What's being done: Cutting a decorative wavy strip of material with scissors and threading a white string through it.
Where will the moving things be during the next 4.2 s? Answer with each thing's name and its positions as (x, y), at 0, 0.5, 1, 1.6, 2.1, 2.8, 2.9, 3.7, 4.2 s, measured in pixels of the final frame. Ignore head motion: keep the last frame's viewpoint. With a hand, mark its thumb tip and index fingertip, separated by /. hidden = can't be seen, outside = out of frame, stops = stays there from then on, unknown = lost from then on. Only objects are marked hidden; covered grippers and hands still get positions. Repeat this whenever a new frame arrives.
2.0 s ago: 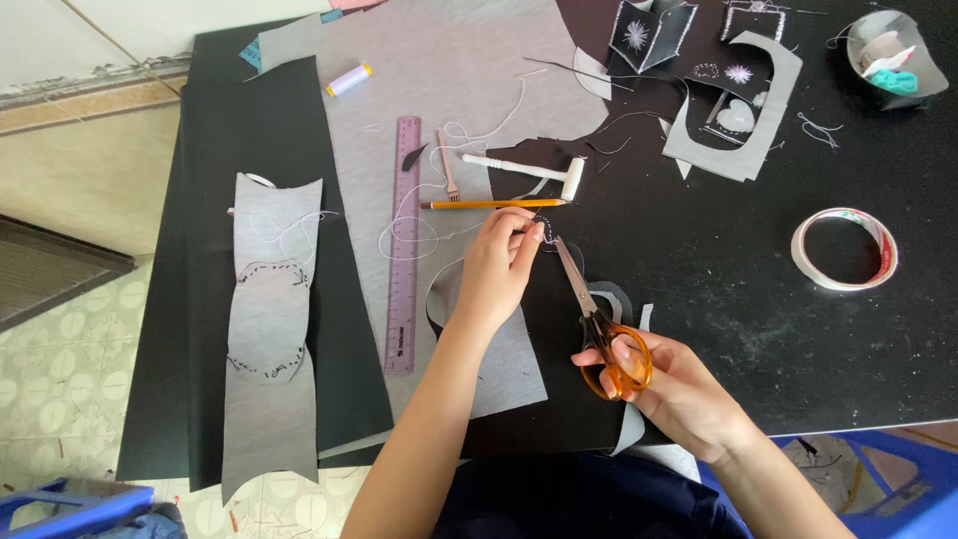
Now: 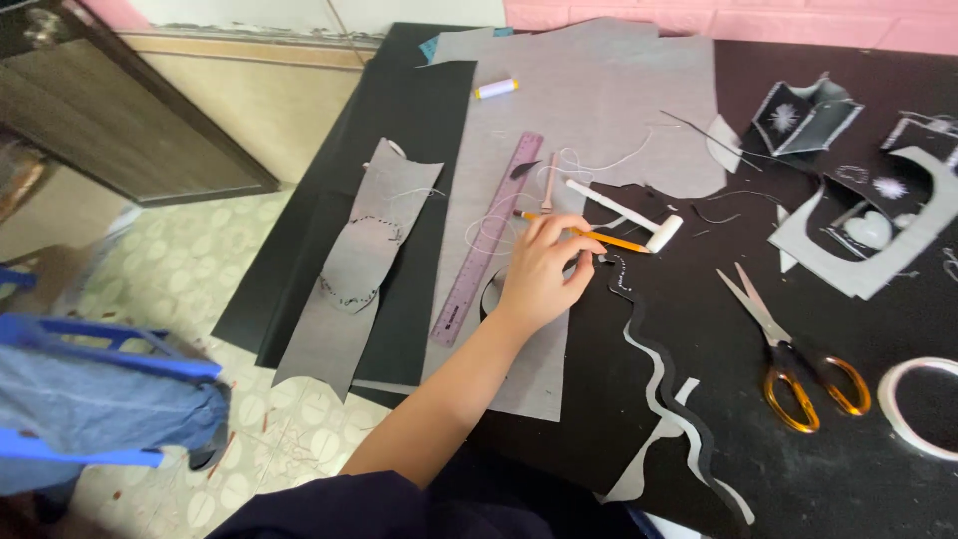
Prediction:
wavy black and gray stitched strip: (663, 382) (667, 391) (642, 390) (593, 387) (582, 383) (569, 338) (558, 327) (464, 339) (464, 334)
long gray and black offcut: (656, 440) (656, 440) (656, 440) (656, 440) hidden hidden hidden hidden outside
left hand: (586, 253)/(598, 252) (607, 269)/(604, 258) (601, 266)/(602, 259) (584, 283)/(590, 264) (576, 318)/(592, 319) (491, 251)/(507, 249) (480, 242)/(497, 242) (426, 268)/(441, 269) (430, 266)/(447, 271)

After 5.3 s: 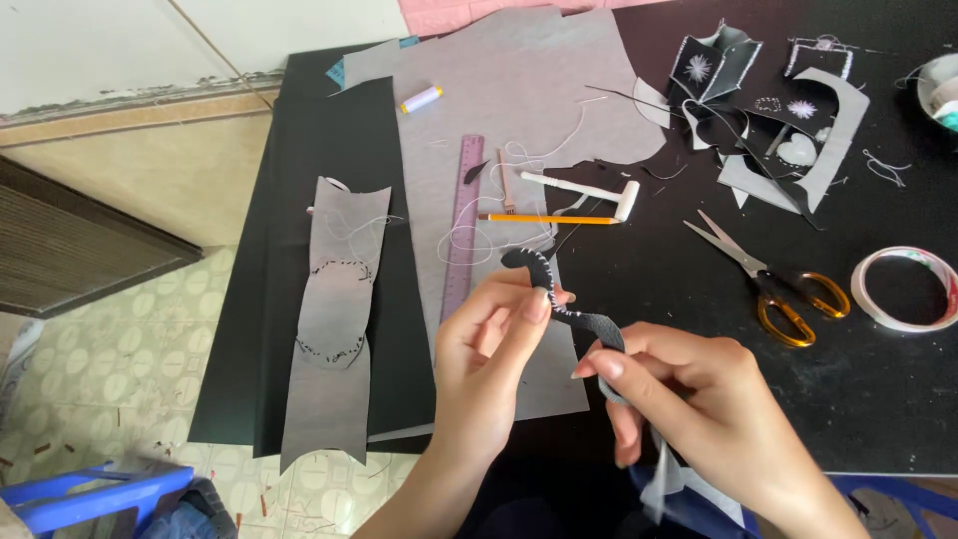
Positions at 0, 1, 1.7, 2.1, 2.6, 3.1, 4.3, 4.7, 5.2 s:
wavy black and gray stitched strip: (606, 352) (587, 343) (582, 348) (586, 339) (582, 326) (575, 318) (627, 335) (593, 320) (596, 269)
left hand: (541, 303)/(553, 312) (582, 321)/(582, 304) (581, 322)/(584, 302) (578, 315)/(577, 311) (571, 298)/(570, 295) (556, 287)/(557, 286) (598, 313)/(621, 277) (575, 281)/(596, 260) (573, 218)/(590, 199)
right hand: (604, 366)/(579, 378) (621, 369)/(604, 369) (613, 378)/(597, 379) (612, 384)/(606, 391) (613, 369)/(603, 366) (613, 356)/(608, 342) (611, 363)/(603, 373) (593, 369)/(584, 366) (630, 310)/(604, 321)

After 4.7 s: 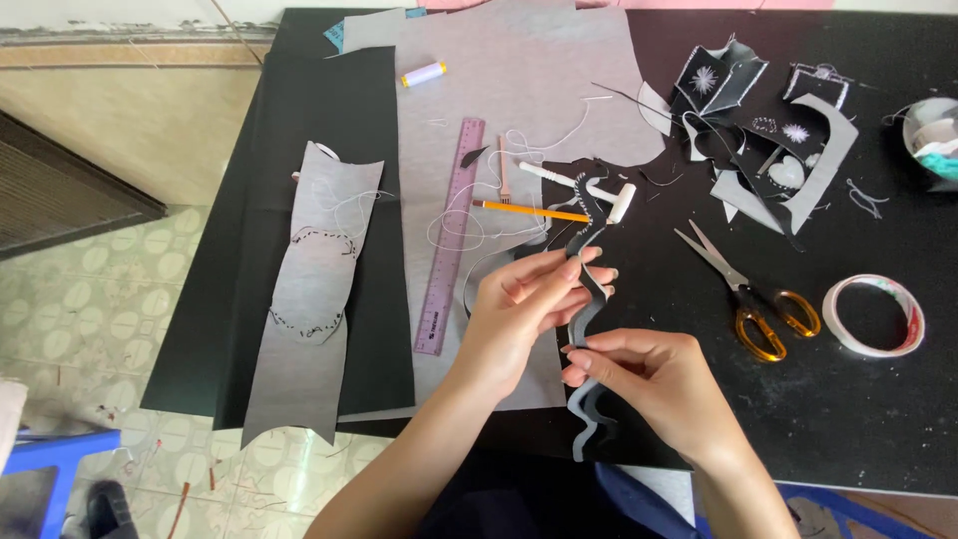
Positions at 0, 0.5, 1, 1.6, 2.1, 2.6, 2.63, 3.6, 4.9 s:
wavy black and gray stitched strip: (587, 311) (592, 262) (625, 262) (624, 255) (618, 255) (607, 258) (607, 258) (598, 256) (599, 253)
left hand: (576, 270)/(597, 252) (578, 206)/(594, 191) (633, 226)/(634, 191) (627, 213)/(631, 182) (615, 198)/(620, 185) (594, 186)/(605, 185) (594, 185)/(604, 184) (584, 178)/(592, 164) (591, 188)/(596, 175)
right hand: (580, 361)/(570, 358) (620, 306)/(592, 315) (627, 280)/(642, 278) (627, 278)/(631, 276) (614, 297)/(615, 295) (618, 318)/(616, 316) (620, 317)/(616, 315) (639, 385)/(632, 371) (613, 320)/(625, 303)

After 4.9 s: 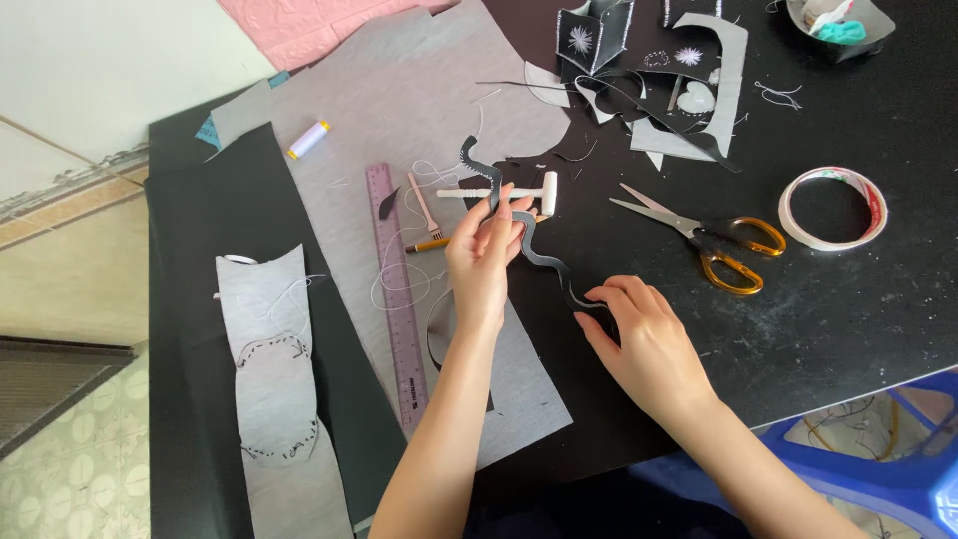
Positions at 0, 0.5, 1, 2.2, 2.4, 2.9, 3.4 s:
wavy black and gray stitched strip: (545, 262) (549, 259) (551, 259) (562, 268) (568, 291) (581, 294) (592, 297)
left hand: (508, 204)/(509, 187) (503, 202)/(507, 188) (503, 206)/(507, 191) (537, 214)/(536, 197) (570, 228)/(570, 208) (562, 230)/(566, 214) (570, 233)/(575, 216)
right hand: (586, 320)/(592, 298) (575, 305)/(584, 276) (564, 287)/(573, 260) (566, 262)/(570, 258) (577, 257)/(584, 255) (582, 254)/(587, 256) (606, 240)/(600, 237)

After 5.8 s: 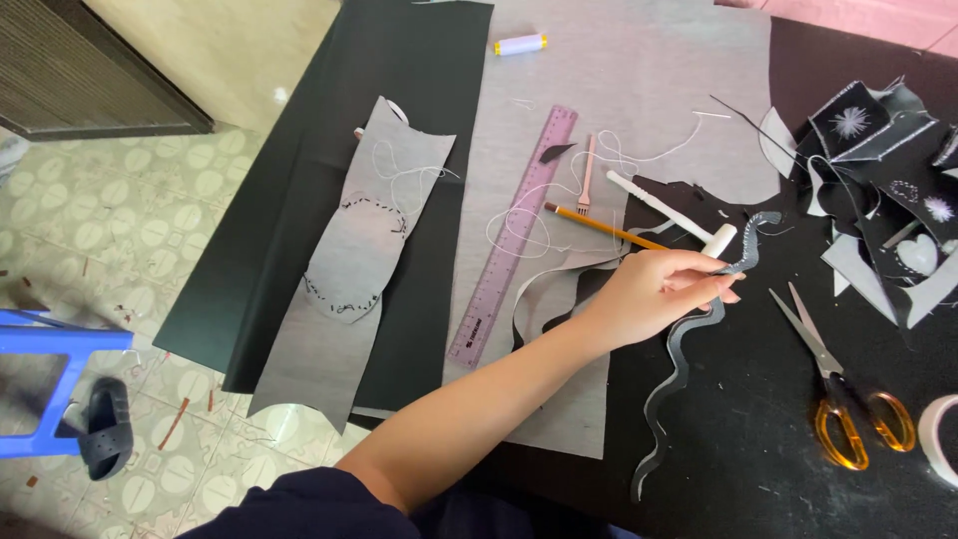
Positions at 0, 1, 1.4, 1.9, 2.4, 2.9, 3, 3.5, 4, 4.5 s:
wavy black and gray stitched strip: (677, 347) (689, 305) (700, 311) (713, 348) (720, 354) (761, 338) (760, 340) (750, 344) (767, 341) (763, 342)
left hand: (723, 289)/(728, 275) (694, 233)/(695, 221) (713, 248)/(713, 232) (745, 299)/(720, 221) (763, 338)/(761, 310) (777, 382)/(774, 366) (776, 393)/(765, 372) (750, 405)/(742, 383) (775, 395)/(781, 387) (771, 393)/(773, 388)
right hand: outside/(930, 352) outside (940, 218)/(898, 224) (753, 271)/(744, 270) (801, 261)/(788, 258) (867, 263)/(848, 256) (862, 264)/(846, 258) (860, 272)/(847, 268) (874, 271)/(858, 266) (864, 272)/(849, 268)

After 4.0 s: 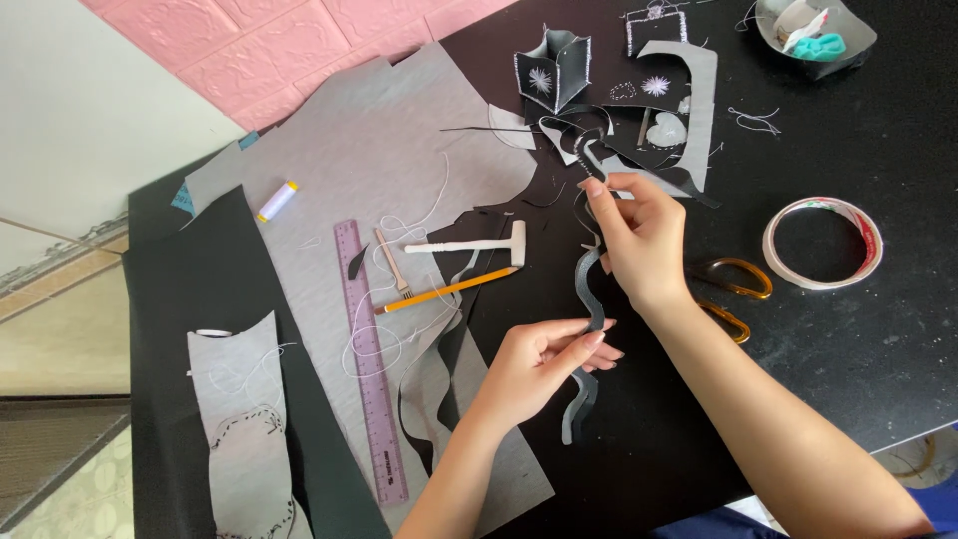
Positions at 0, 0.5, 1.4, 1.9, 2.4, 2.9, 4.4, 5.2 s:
wavy black and gray stitched strip: (587, 287) (586, 290) (594, 337) (577, 339) (546, 357) (526, 349) (577, 397) (577, 397)
left hand: (601, 339)/(613, 322) (599, 339)/(609, 327) (575, 316)/(575, 311) (527, 284)/(522, 271) (507, 282)/(505, 271) (503, 280)/(499, 267) (393, 211)/(385, 198) (437, 136)/(430, 140)
right hand: (601, 187)/(593, 189) (597, 192)/(591, 193) (541, 237)/(535, 239) (530, 249)/(514, 259) (528, 265)/(518, 263) (511, 268)/(506, 261) (538, 295)/(529, 263) (579, 194)/(576, 191)

